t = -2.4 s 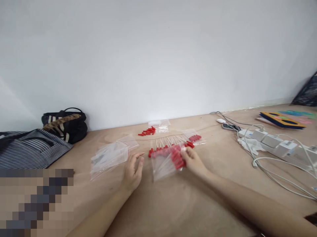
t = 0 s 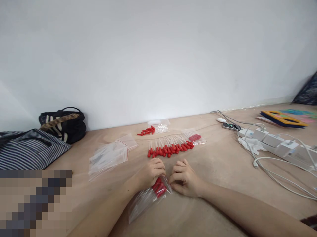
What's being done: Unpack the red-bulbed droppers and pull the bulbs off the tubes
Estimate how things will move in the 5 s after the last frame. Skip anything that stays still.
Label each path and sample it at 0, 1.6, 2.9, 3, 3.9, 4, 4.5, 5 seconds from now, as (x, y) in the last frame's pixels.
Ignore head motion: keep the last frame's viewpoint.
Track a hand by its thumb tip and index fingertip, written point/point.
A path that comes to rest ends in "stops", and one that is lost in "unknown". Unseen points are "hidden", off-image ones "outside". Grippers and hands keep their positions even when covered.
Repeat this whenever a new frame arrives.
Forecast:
clear zip bag of droppers: (150, 196) (152, 191) (160, 179) (160, 180) (159, 179) (159, 179) (159, 178) (156, 177)
bunch of red-bulbed droppers: hidden hidden hidden hidden hidden hidden (166, 174) (173, 168)
right hand: (171, 183)/(170, 185) (170, 174)/(174, 179) (169, 183)/(163, 171) (170, 191)/(163, 172) (168, 182)/(167, 178) (167, 182)/(168, 177) (170, 172)/(168, 173) (177, 172)/(171, 167)

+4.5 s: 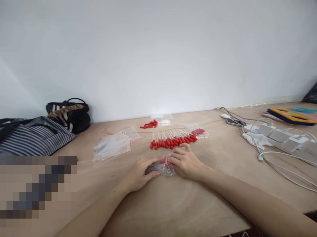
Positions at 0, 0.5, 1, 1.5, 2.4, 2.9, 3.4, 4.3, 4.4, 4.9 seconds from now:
clear zip bag of droppers: (160, 167) (157, 167) (156, 166) (156, 166) (159, 168) (160, 170) (159, 170) (148, 169) (133, 150) (113, 146)
bunch of red-bulbed droppers: (167, 163) (175, 158) (192, 131) (188, 134) hidden hidden hidden hidden hidden hidden
bunch of red-bulbed droppers: hidden hidden hidden hidden (159, 165) (161, 170) (173, 166) (190, 166) (189, 164) (163, 136)
left hand: (159, 173)/(163, 161) (154, 173)/(157, 160) (153, 171)/(157, 159) (153, 171)/(156, 159) (156, 174)/(160, 161) (157, 176)/(161, 162) (154, 176)/(158, 161) (142, 159)/(138, 162) (130, 147)/(125, 147) (104, 143)/(92, 143)
right hand: (172, 162)/(170, 163) (179, 161)/(173, 157) (195, 133)/(194, 130) (187, 135)/(186, 137) (165, 167)/(165, 163) (165, 179)/(162, 169) (175, 176)/(176, 166) (193, 172)/(198, 171) (190, 170)/(194, 169) (159, 137)/(163, 138)

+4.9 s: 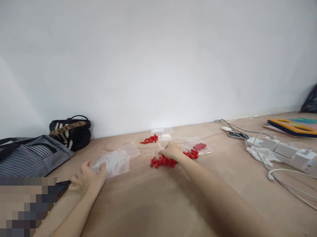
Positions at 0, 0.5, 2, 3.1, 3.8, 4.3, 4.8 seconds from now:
clear zip bag of droppers: (199, 146) (199, 146) (198, 145) (207, 143) (202, 144) (194, 140) (167, 206)
left hand: (104, 161)/(92, 162) (131, 170)/(131, 165) (159, 141)/(159, 140) (147, 161)/(149, 156) (149, 163)/(150, 159) (148, 161)/(147, 156) (164, 217)/(165, 184)
right hand: (160, 154)/(164, 155) (158, 147)/(164, 149) (203, 144)/(205, 147) (215, 138)/(213, 140) (209, 137)/(207, 141) (203, 136)/(199, 138) (166, 181)/(171, 180)

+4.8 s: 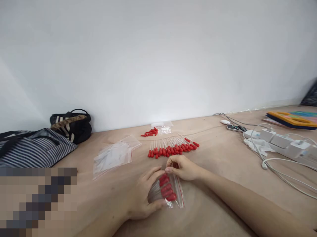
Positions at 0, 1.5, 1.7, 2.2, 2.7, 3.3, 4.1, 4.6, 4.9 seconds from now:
clear zip bag of droppers: (166, 190) (155, 191) (154, 191) (153, 194) stops
left hand: (164, 200)/(164, 173) (165, 170)/(174, 170) (170, 171)/(171, 175) (167, 168)/(170, 178) (167, 169)/(169, 179) (169, 170)/(172, 177) (170, 171)/(171, 176) (170, 172)/(169, 178) (171, 173)/(171, 176)
right hand: (166, 169)/(170, 169) (171, 181)/(177, 175) (170, 180)/(176, 176) (174, 182)/(173, 183) (173, 179)/(172, 184) (173, 178)/(173, 183) (175, 176)/(177, 182) stops

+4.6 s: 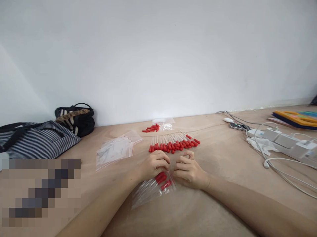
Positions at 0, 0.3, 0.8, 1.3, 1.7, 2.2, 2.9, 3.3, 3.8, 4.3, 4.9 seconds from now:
clear zip bag of droppers: (153, 188) (154, 188) (153, 188) (153, 188) (152, 188) (153, 188) (153, 189) (157, 181) (163, 175) stops
left hand: (170, 167)/(168, 172) (170, 168)/(170, 170) (169, 168)/(168, 173) (169, 167)/(169, 173) (170, 169)/(169, 170) (170, 169)/(168, 173) (168, 168)/(168, 175) (163, 162)/(164, 168) (159, 190)/(162, 166) (159, 183)/(164, 166) (158, 182)/(164, 165)
right hand: (173, 172)/(174, 177) (174, 172)/(176, 177) (174, 172)/(174, 177) (173, 173)/(175, 178) (174, 171)/(176, 177) (174, 172)/(176, 177) (172, 171)/(173, 176) (176, 166)/(177, 173) (176, 168)/(175, 173) (172, 183)/(170, 171) (170, 183)/(174, 170)

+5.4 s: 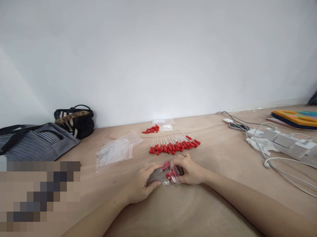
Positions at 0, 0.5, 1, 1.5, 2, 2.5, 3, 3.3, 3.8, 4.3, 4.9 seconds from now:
bunch of red-bulbed droppers: (168, 175) (180, 169) (189, 167) (200, 156) (196, 139) (197, 142) stops
single red-bulbed dropper: (186, 136) (186, 136) (186, 136) (186, 136) (186, 136) (186, 136) (186, 136) (186, 136) (186, 133) (185, 125) (193, 137)
left hand: (159, 183)/(164, 167) (156, 183)/(164, 173) stops
right hand: (172, 183)/(174, 174) (186, 174)/(185, 168) (190, 174)/(190, 169) (201, 164)/(209, 162) (193, 139)/(196, 142) (196, 140)/(197, 143) (197, 147)/(199, 143) (198, 141)/(200, 144) (185, 135)/(187, 135) (184, 125)/(185, 131) (194, 137)/(197, 141)

